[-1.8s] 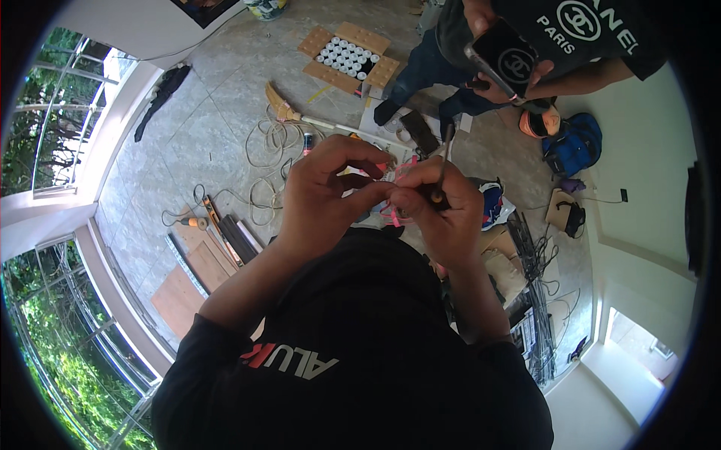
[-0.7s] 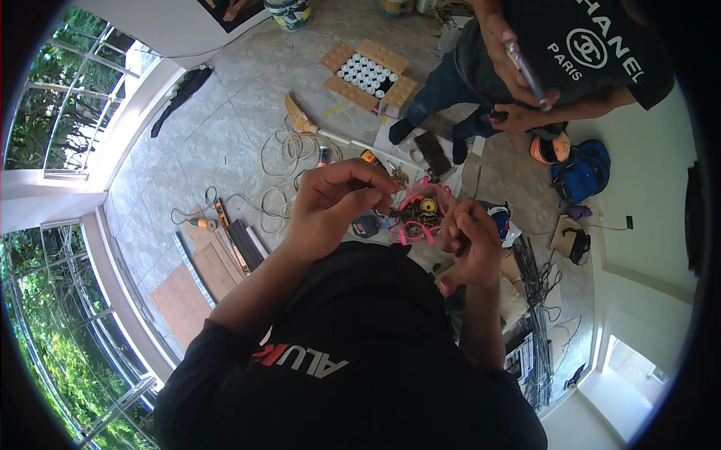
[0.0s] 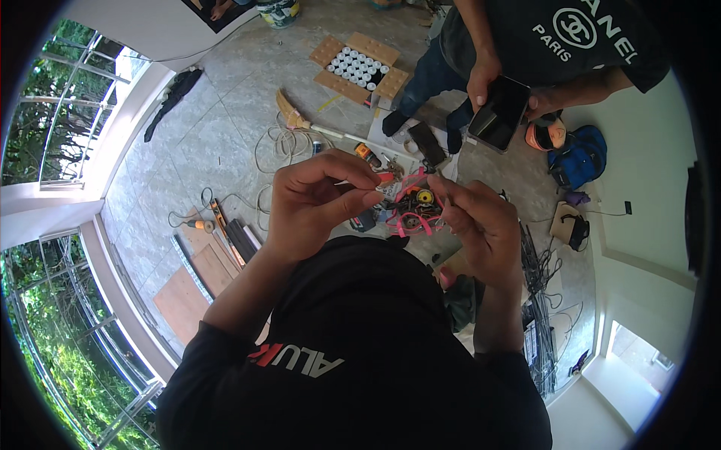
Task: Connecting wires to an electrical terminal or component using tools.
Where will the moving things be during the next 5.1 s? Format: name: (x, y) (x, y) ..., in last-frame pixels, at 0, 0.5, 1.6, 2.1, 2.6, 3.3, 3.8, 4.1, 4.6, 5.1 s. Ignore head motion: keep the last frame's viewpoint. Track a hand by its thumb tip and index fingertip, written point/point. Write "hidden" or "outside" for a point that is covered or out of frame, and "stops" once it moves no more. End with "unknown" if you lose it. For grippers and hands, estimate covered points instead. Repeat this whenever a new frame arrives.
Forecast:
thin metal hand file: (442, 191) (407, 168) (402, 172) (367, 183) (371, 188) (369, 185) (366, 186) (360, 183) stops
small white plastic piece: (381, 188) hidden hidden hidden (367, 179) (363, 175) hidden hidden hidden hidden
left hand: (371, 201)/(368, 185) (381, 170)/(370, 180) (349, 163)/(358, 153) (352, 188)/(352, 168) (349, 183)/(353, 169) (348, 180)/(350, 161) (345, 172)/(347, 156) (341, 169)/(342, 156) (344, 171)/(346, 158) (345, 168)/(346, 160)
right hand: (448, 207)/(439, 179) (408, 182)/(405, 162) (415, 192)/(411, 167) (388, 206)/(380, 180) (389, 212)/(381, 189) (383, 207)/(378, 185) (379, 206)/(373, 181) (367, 208)/(367, 182) stops

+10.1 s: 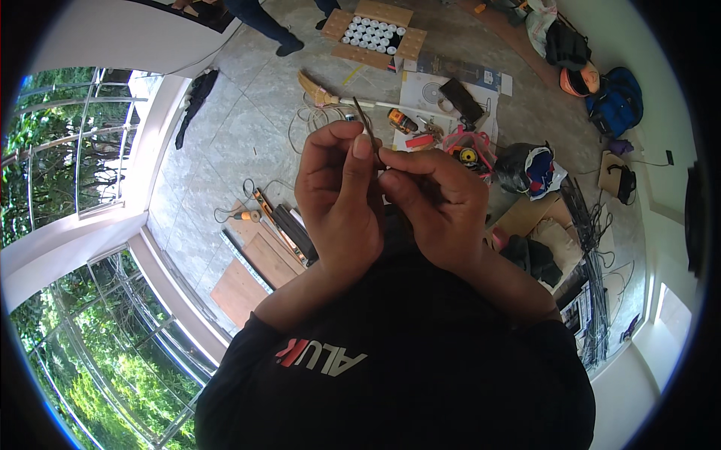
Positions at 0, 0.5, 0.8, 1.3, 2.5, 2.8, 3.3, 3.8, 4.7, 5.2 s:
thin metal hand file: (375, 153) (375, 160) (377, 166) (383, 159) (380, 157) (378, 151) (378, 145) (381, 143) (383, 149) (397, 140)
right hand: (388, 183)/(386, 157) (389, 188)/(386, 165) (389, 191)/(386, 168) (393, 186)/(392, 163) (386, 184)/(389, 161) (385, 180)/(387, 159) (386, 174)/(388, 153) (391, 166)/(391, 147) (389, 176)/(390, 156) (404, 161)/(402, 142)

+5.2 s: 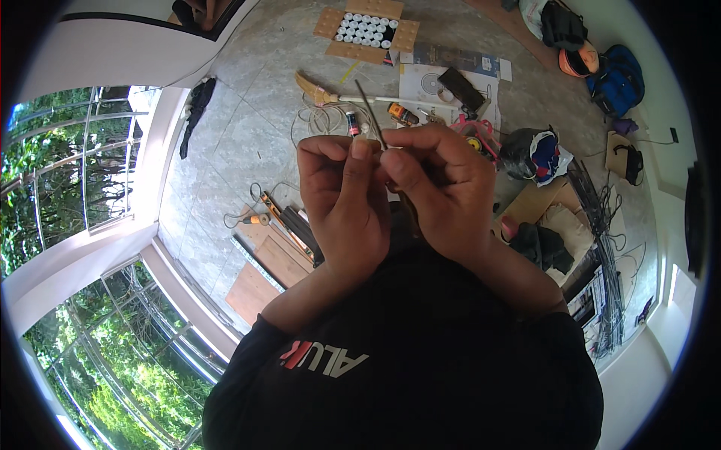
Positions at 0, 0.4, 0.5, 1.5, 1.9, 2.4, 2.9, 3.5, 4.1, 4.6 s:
thin metal hand file: (382, 141) (413, 128) (415, 132) (452, 126) (459, 126) (456, 135) (470, 151) (465, 143) (462, 175) (446, 190)
small white plastic piece: hidden hidden hidden (406, 145) (410, 140) (427, 163) (436, 174) hidden hidden hidden
left hand: (351, 149)/(339, 154) (357, 156)/(346, 145) (359, 158)/(346, 146) (407, 156)/(396, 136) (406, 148)/(398, 129) (416, 155)/(424, 146) (426, 165)/(431, 155) (414, 168)/(417, 154) (416, 186)/(421, 171) (426, 198)/(426, 183)
right hand: (390, 162)/(387, 143) (420, 150)/(408, 124) (423, 153)/(410, 128) (441, 143)/(420, 145) (430, 151)/(422, 134) (436, 151)/(431, 147) (449, 161)/(441, 162) (487, 163)/(461, 126) (485, 171)/(475, 160) (471, 192)/(460, 175)

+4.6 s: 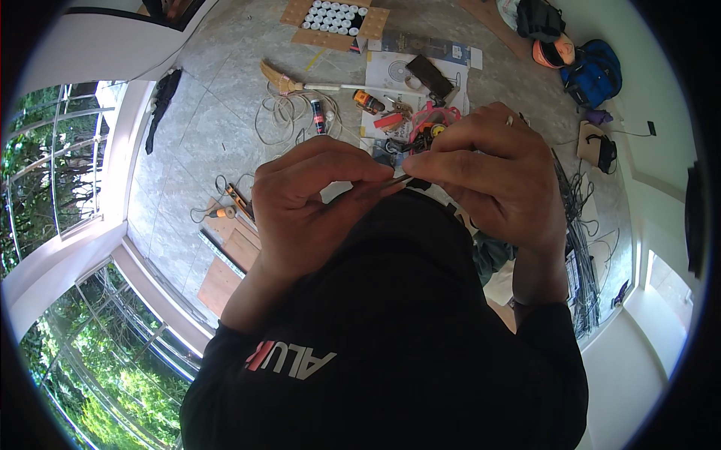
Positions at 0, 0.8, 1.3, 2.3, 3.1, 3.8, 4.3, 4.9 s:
thin metal hand file: (406, 178) (399, 174) (398, 180) (395, 176) (395, 185) (392, 183) (395, 182) (392, 177)
left hand: (385, 186)/(384, 170) (369, 183)/(373, 169) (370, 187)/(372, 171) (364, 185)/(366, 171) (377, 189)/(378, 174) (369, 190)/(371, 173) stops
right hand: (435, 180)/(422, 161) (426, 182)/(413, 165) (425, 186)/(413, 166) (428, 181)/(416, 163) (426, 188)/(413, 171) (422, 188)/(411, 168) (425, 188)/(412, 167) (430, 180)/(414, 162)

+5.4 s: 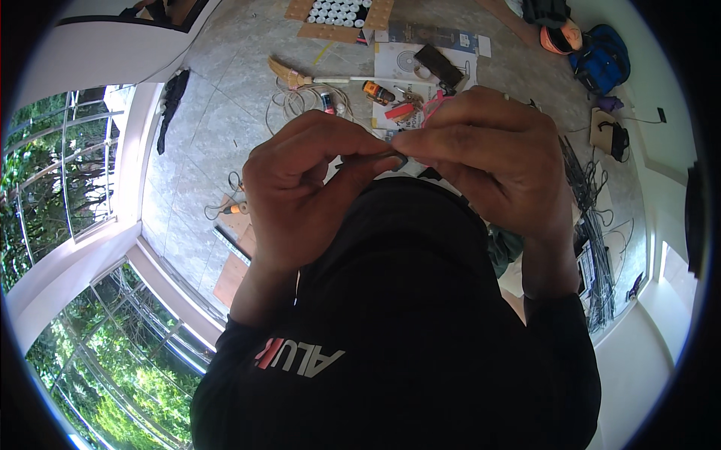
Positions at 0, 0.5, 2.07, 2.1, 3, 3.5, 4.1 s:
thin metal hand file: (392, 153) (399, 150) (437, 95) (438, 95) (413, 119) (407, 148) (406, 156)
left hand: (377, 167)/(376, 150) (378, 171)/(380, 152) (375, 158)/(367, 143) (376, 156)/(369, 143) (369, 156)/(365, 137) (370, 168)/(368, 150) unknown
right hand: (431, 158)/(414, 138) (438, 155)/(421, 137) (416, 134)/(414, 125) (416, 140)/(412, 125) (438, 133)/(419, 106) (433, 154)/(421, 137) (432, 161)/(422, 145)

